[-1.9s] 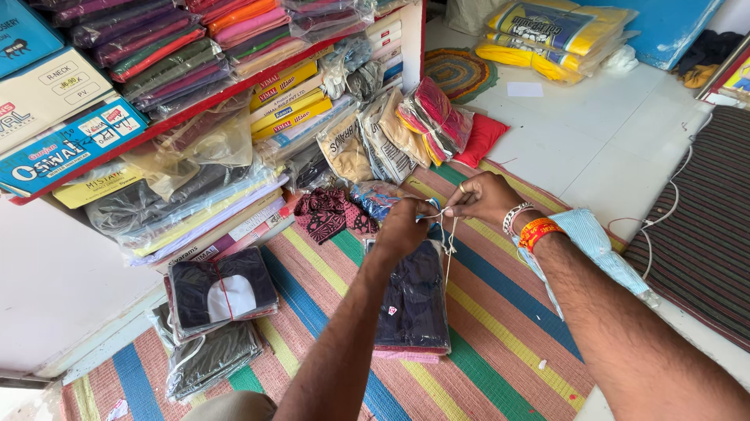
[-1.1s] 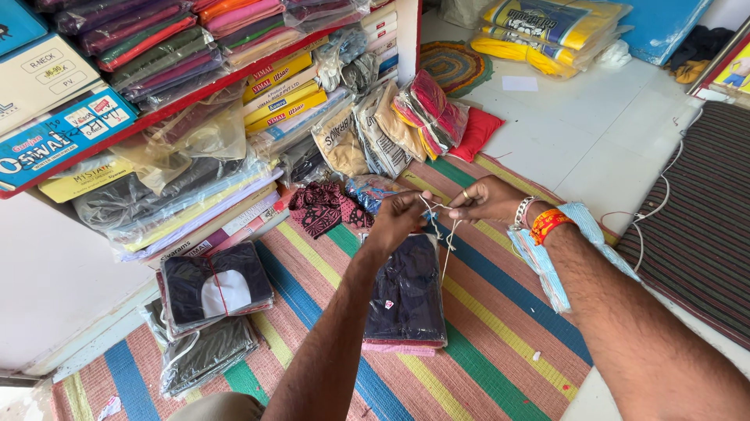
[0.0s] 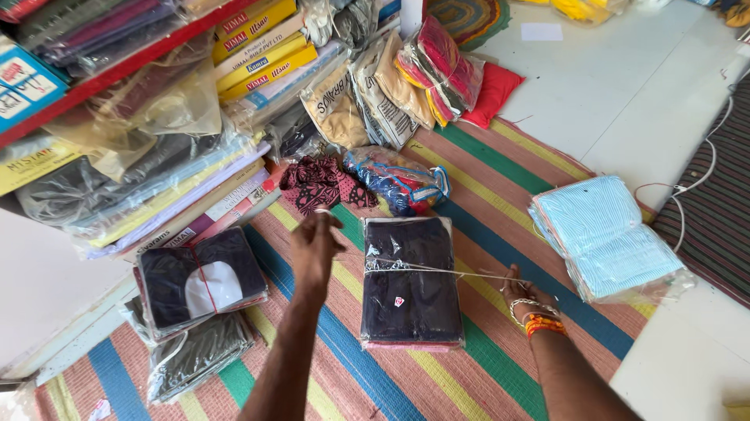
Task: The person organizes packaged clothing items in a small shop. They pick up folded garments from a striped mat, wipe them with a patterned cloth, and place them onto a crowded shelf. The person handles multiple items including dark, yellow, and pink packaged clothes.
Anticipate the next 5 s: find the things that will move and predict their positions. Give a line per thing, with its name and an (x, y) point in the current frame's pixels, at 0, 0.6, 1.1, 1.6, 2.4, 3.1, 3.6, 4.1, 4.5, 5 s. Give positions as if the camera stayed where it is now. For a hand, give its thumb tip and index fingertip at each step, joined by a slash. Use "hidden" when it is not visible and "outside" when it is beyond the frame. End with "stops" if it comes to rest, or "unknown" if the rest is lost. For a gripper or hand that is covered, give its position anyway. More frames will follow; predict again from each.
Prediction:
white string: (439, 270) (421, 275) (439, 267) (417, 285) (435, 280) (409, 283) (410, 280) (440, 282) (443, 280) (427, 281)
left hand: (321, 214)/(340, 229) (357, 291)/(347, 297) (411, 230)/(421, 251) (346, 239)/(356, 259) (413, 269)/(404, 281) (383, 255)/(392, 271) (382, 253)/(391, 269) (419, 246)/(426, 273) (421, 250)/(425, 280) (392, 244)/(402, 265)
right hand: (527, 286)/(523, 275) (456, 288)/(471, 302) (494, 244)/(485, 247) (481, 262)/(473, 262) (466, 270)/(466, 280) (421, 256)/(428, 263) (423, 256)/(429, 271) (463, 249)/(458, 262) (460, 245)/(453, 254) (467, 249)/(458, 263)

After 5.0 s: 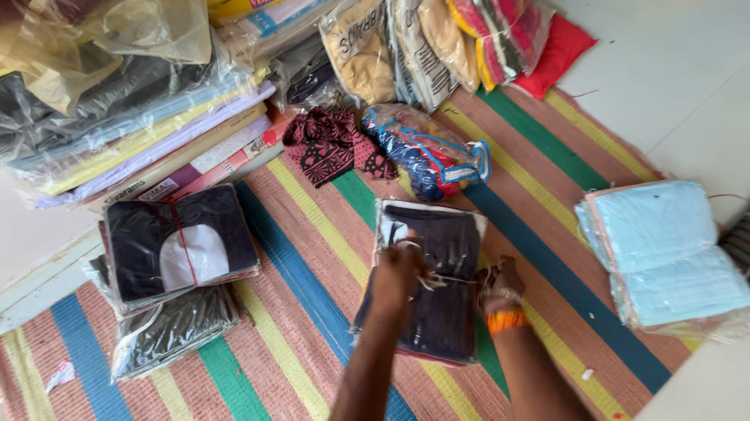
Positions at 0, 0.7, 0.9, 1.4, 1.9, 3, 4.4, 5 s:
white string: (445, 280) (497, 255) (487, 259) (480, 268) (486, 273) (469, 273) (472, 278) (464, 283)
left hand: (412, 235)/(422, 262) (482, 182)/(475, 166) (467, 268)/(475, 257) (471, 278)/(467, 270) (469, 279)/(474, 275) (469, 281)/(470, 277) (449, 304)/(450, 285) (468, 295)/(457, 271)
right hand: (493, 246)/(482, 260) (475, 257)/(479, 283) (478, 258)/(472, 281) (491, 251)/(503, 273) (496, 255)/(516, 267) (469, 291)/(471, 281) (465, 290)/(471, 288) (466, 294)/(464, 286)

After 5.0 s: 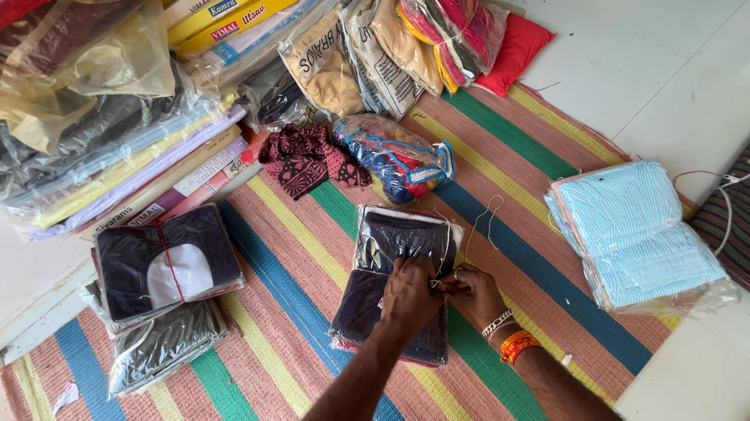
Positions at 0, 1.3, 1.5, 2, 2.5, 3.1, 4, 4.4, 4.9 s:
navy-topped bundle of packaged clothes: (398, 284) (402, 285) (403, 285) (372, 254) (225, 265) (298, 258) (358, 193) (329, 153) hidden
white string: (439, 281) (413, 276) (407, 276) (363, 237) (189, 231) (287, 240) (348, 182) (329, 175) hidden
left hand: (443, 292)/(431, 270) (379, 268)/(333, 252) (378, 278)/(340, 288) (323, 243)/(356, 255) (96, 234)/(207, 236) (220, 225)/(275, 240) (242, 168)/(257, 202) (166, 128)/(213, 156) unknown
right hand: (443, 291)/(440, 283) (450, 284)/(444, 281) (423, 279)/(420, 282) (404, 245)/(405, 232) (235, 245)/(258, 231) (328, 233)/(332, 220) (398, 161)/(391, 170) (428, 101)/(415, 115) unknown

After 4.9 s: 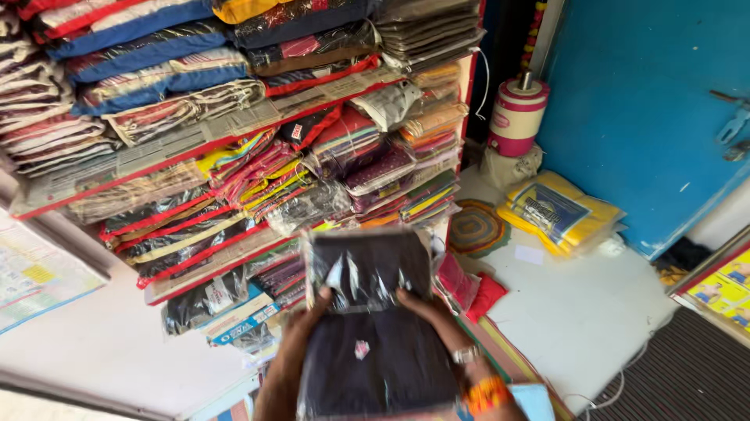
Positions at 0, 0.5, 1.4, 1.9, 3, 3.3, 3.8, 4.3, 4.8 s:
navy-topped bundle of packaged clothes: (373, 322) (318, 252) (338, 166) (341, 158) (436, 50) (434, 23) (401, 36) (412, 26) (409, 41)
white string: (368, 309) (326, 220) (309, 80) (341, 58) outside outside hidden hidden hidden
left hand: (324, 293)/(326, 291) (245, 251)/(288, 240) (286, 143)/(308, 130) (335, 141)/(349, 131) outside outside outside outside outside
right hand: (406, 295)/(400, 295) (422, 183)/(393, 192) (423, 159)/(406, 158) (493, 138)/(490, 154) outside outside outside outside outside

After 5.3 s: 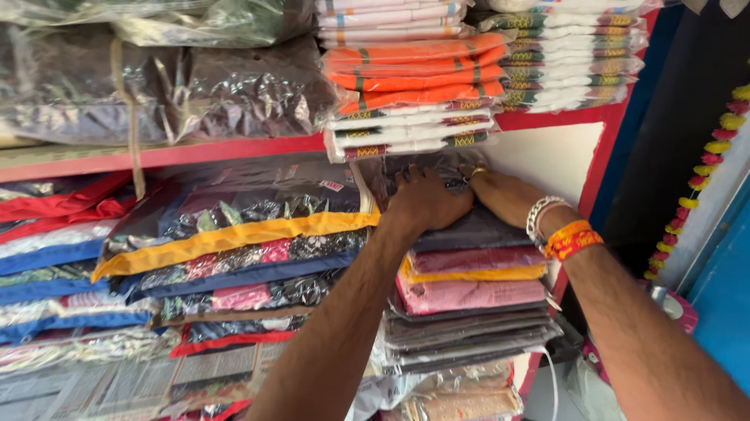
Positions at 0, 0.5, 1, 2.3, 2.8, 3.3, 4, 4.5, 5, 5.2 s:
navy-topped bundle of packaged clothes: (466, 237) (461, 235) (473, 182) (458, 243) stops
left hand: (472, 189)/(431, 168) (466, 189)/(441, 167) (404, 250)/(385, 205) outside outside outside outside outside outside outside
right hand: (481, 187)/(465, 172) (480, 174)/(480, 171) (412, 228)/(437, 180) outside outside outside outside outside outside outside

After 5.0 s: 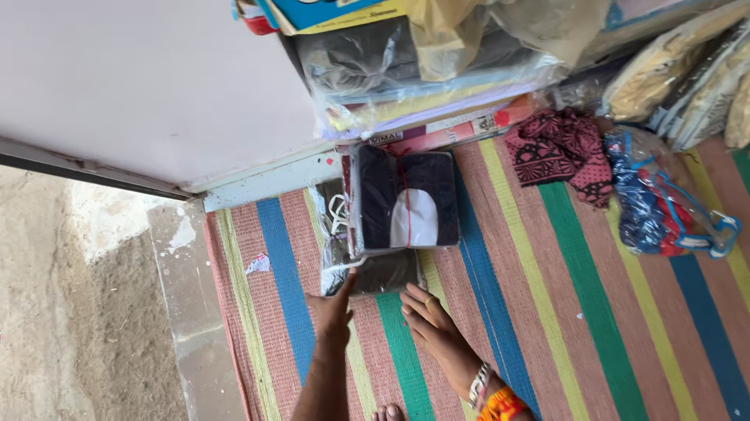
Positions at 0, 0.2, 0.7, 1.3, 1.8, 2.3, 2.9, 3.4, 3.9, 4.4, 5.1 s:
dark olive packaged clothes bundle with white drawstrings: (373, 263) (361, 253) (129, 285) hidden hidden hidden hidden hidden hidden hidden hidden
left hand: (355, 280)/(310, 296) (350, 268)/(339, 283) (330, 321)/(304, 307) outside unknown
right hand: (410, 310)/(410, 289) (408, 308)/(406, 293) (418, 330)/(414, 302) outside unknown

